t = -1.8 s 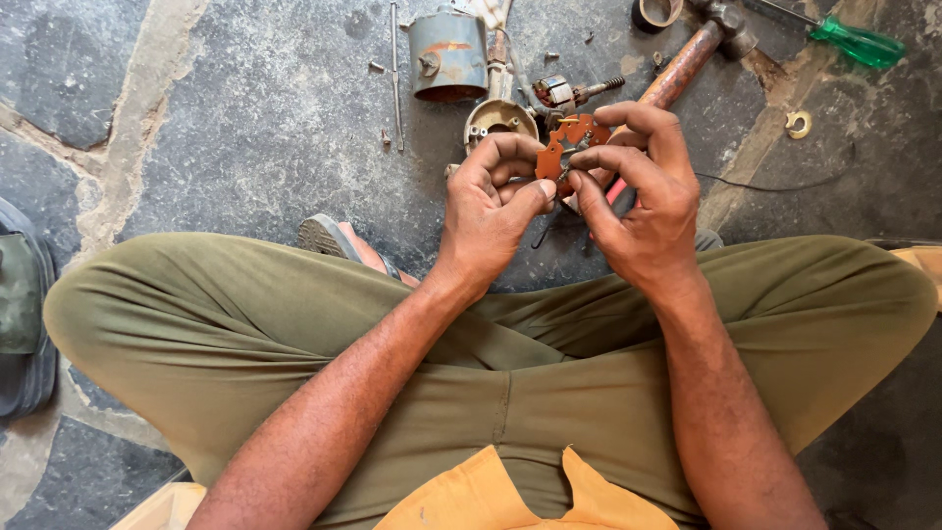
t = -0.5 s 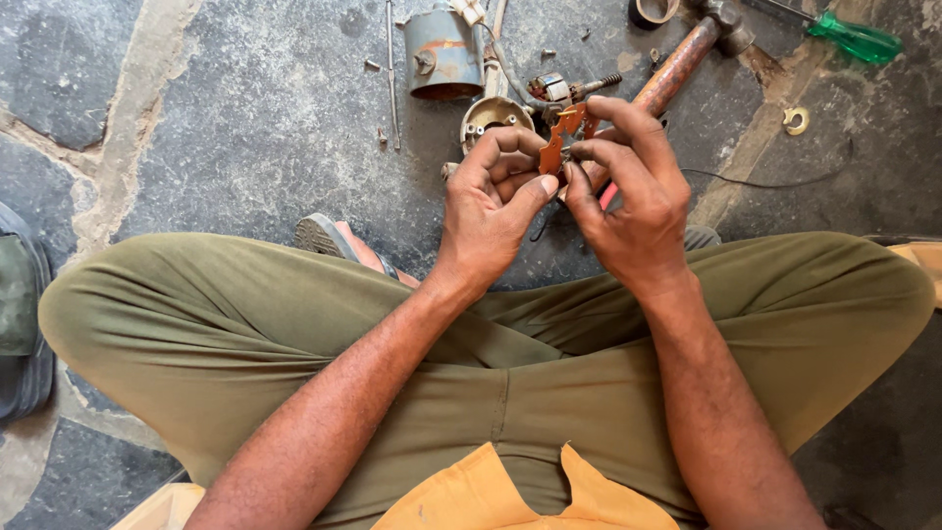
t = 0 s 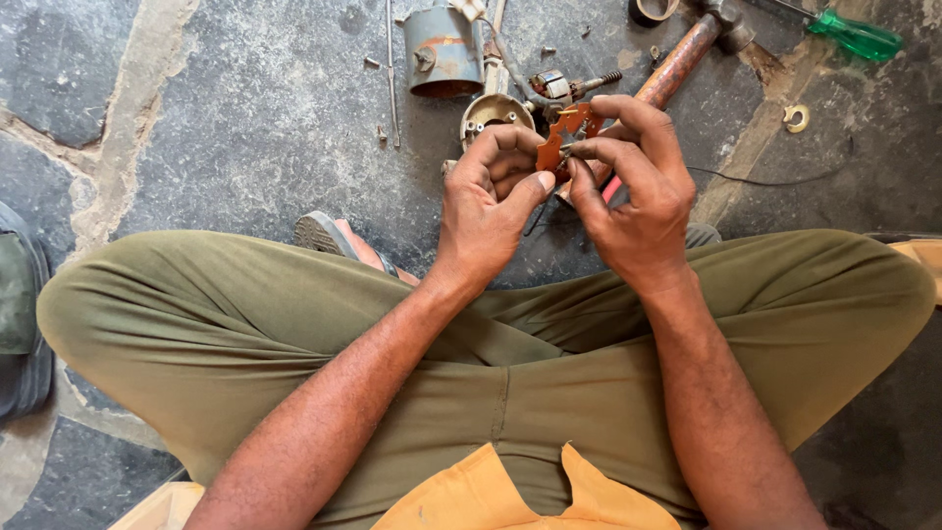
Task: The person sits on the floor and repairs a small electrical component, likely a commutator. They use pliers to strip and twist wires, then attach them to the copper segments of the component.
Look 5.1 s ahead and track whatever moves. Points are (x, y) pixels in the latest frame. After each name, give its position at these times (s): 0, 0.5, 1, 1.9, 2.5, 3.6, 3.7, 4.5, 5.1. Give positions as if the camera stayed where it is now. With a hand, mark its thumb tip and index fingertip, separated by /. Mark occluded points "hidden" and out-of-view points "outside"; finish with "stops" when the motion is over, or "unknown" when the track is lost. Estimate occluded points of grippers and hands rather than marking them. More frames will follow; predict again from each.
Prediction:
orange brush-holder plate: (567, 140) (568, 138) (564, 130) (578, 139) (566, 135) (554, 110) (553, 110) (554, 109) (547, 107)
thin black wire with metal terminal: (534, 222) (533, 222) (533, 219) (550, 220) (527, 212) (520, 223) (521, 236) (516, 243) (499, 233)
left hand: (548, 177)/(541, 148) (547, 175)/(542, 145) (541, 171)/(535, 140) (551, 177)/(544, 151) (532, 161)/(534, 140) (522, 147)/(520, 122) stops
right hand: (577, 165)/(582, 145) (582, 159)/(584, 142) (573, 160)/(587, 145) (582, 152)/(605, 139) (590, 158)/(580, 120) (613, 148)/(602, 130) (615, 146)/(604, 133) (610, 140)/(610, 136) (575, 159)/(583, 137)

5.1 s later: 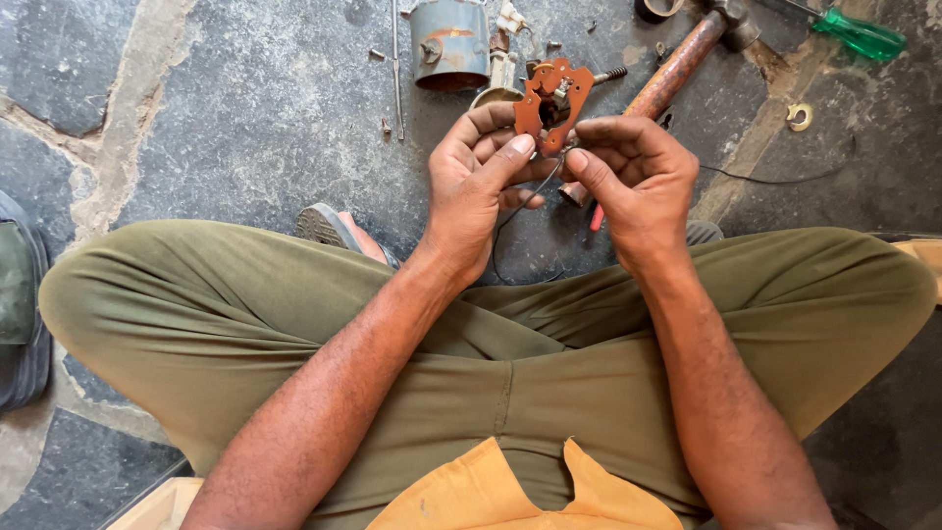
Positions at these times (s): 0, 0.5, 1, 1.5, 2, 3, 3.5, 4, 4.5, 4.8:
thin black wire with metal terminal: (502, 228) (512, 217) (513, 220) (512, 220) (515, 202) (614, 201) (636, 182) (647, 186) (659, 164) (662, 172)
red-handled pliers: (629, 171) (629, 171) (629, 171) (629, 171) (629, 171) (632, 168) (633, 168) (738, 133) (692, 238) (668, 237)
left hand: (521, 140)/(521, 115) (525, 136)/(520, 109) (516, 135)/(514, 107) (521, 139)/(516, 111) (517, 131)/(511, 102) (571, 169)/(577, 147) (549, 158)/(553, 137) (557, 150)/(557, 130) (590, 166)/(589, 144) (597, 162)/(596, 139)
right hand: (579, 155)/(587, 133) (563, 163)/(569, 145) (572, 161)/(574, 139) (572, 160)/(575, 148) (579, 156)/(616, 131) (600, 152)/(620, 114) (585, 208)/(662, 119) (692, 113)/(729, 88) (683, 263)/(664, 219) (655, 265)/(641, 251)

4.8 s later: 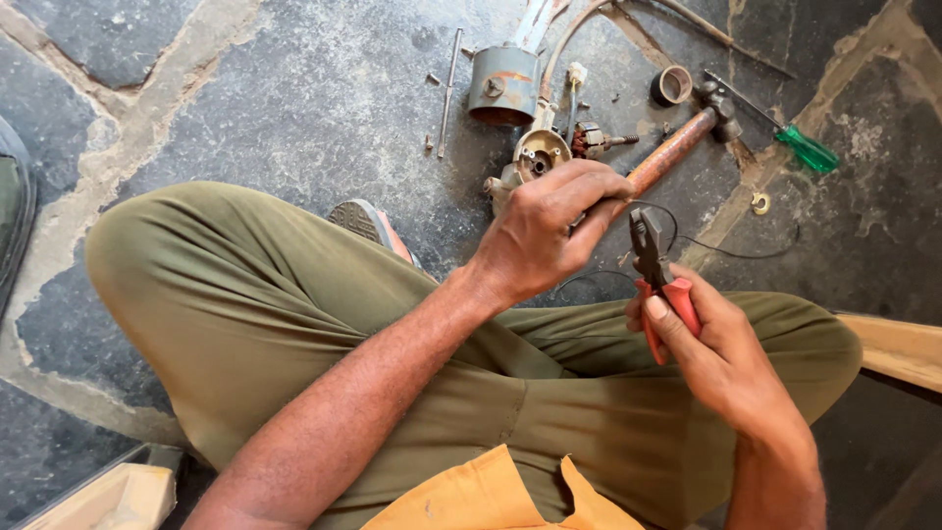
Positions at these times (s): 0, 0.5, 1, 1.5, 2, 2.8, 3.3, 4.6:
thin black wire with metal terminal: (674, 224) (673, 232) (674, 232) (668, 227) (669, 219) (669, 222) (659, 220) (555, 283)
red-handled pliers: (659, 283) (655, 282) (657, 288) (654, 290) (655, 292) (650, 300) (643, 306) (678, 199)
left hand: (620, 207)/(624, 187) (614, 214)/(623, 195) (617, 228)/(628, 200) (616, 233)/(624, 208) (622, 233)/(626, 206) (634, 228)/(642, 208) (599, 200)/(608, 184) (569, 194)/(578, 183)
right hand: (650, 305)/(636, 291) (648, 306)/(633, 289) (650, 308)/(637, 300) (650, 311)/(633, 303) (646, 305)/(632, 295) (644, 315)/(628, 296) (642, 316)/(625, 306) (594, 220)/(604, 200)

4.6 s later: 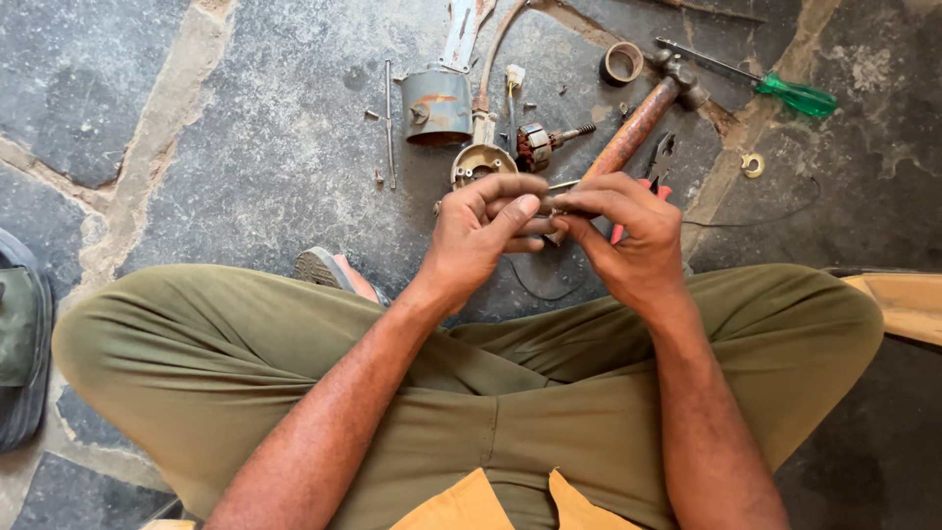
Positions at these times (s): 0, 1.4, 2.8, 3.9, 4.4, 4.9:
orange brush-holder plate: hidden hidden (510, 212) (510, 215) (541, 203) (563, 198)
thin black wire with metal terminal: (533, 291) (530, 307) (519, 267) (530, 248) (501, 280) (484, 290)
left hand: (530, 198)/(543, 184) (535, 221)/(533, 200) (477, 274)/(489, 243) (521, 239)/(481, 218) (521, 244)/(520, 170) (530, 222)/(540, 156)
right hand: (562, 220)/(565, 199) (553, 231)/(550, 211) (619, 243)/(624, 229) (626, 243)/(628, 227) (573, 265)/(574, 243) (573, 229)/(576, 208)

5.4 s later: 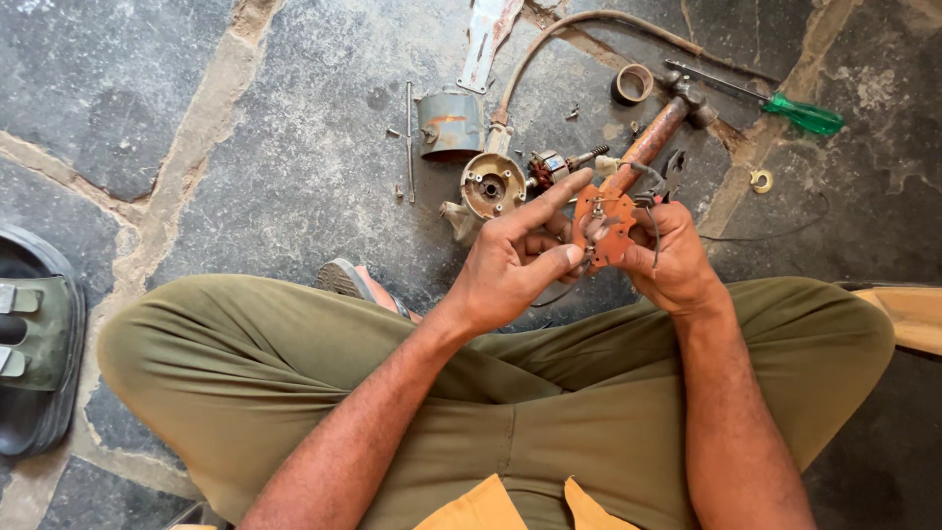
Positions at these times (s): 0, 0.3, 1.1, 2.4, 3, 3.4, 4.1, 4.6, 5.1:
orange brush-holder plate: (603, 225) (600, 226) (602, 220) (571, 202) (561, 203) (562, 208) (545, 198) stops
thin black wire with metal terminal: (556, 299) (555, 302) (563, 301) (539, 280) (527, 287) (528, 289) (539, 288) (543, 284) (577, 287)
left hand: (574, 253)/(582, 174) (572, 252)/(580, 173) (574, 250)/(583, 188) (557, 235)/(554, 182) (551, 226)/(558, 212) (556, 227)/(561, 221) (535, 212)/(544, 208) stops
right hand: (615, 252)/(599, 225) (609, 247)/(595, 229) (596, 236)/(592, 212) (598, 217)/(584, 202) (585, 225)/(588, 196) (591, 203)/(592, 198) (562, 236)/(566, 213) (567, 236)/(569, 212) (574, 234)/(581, 214)

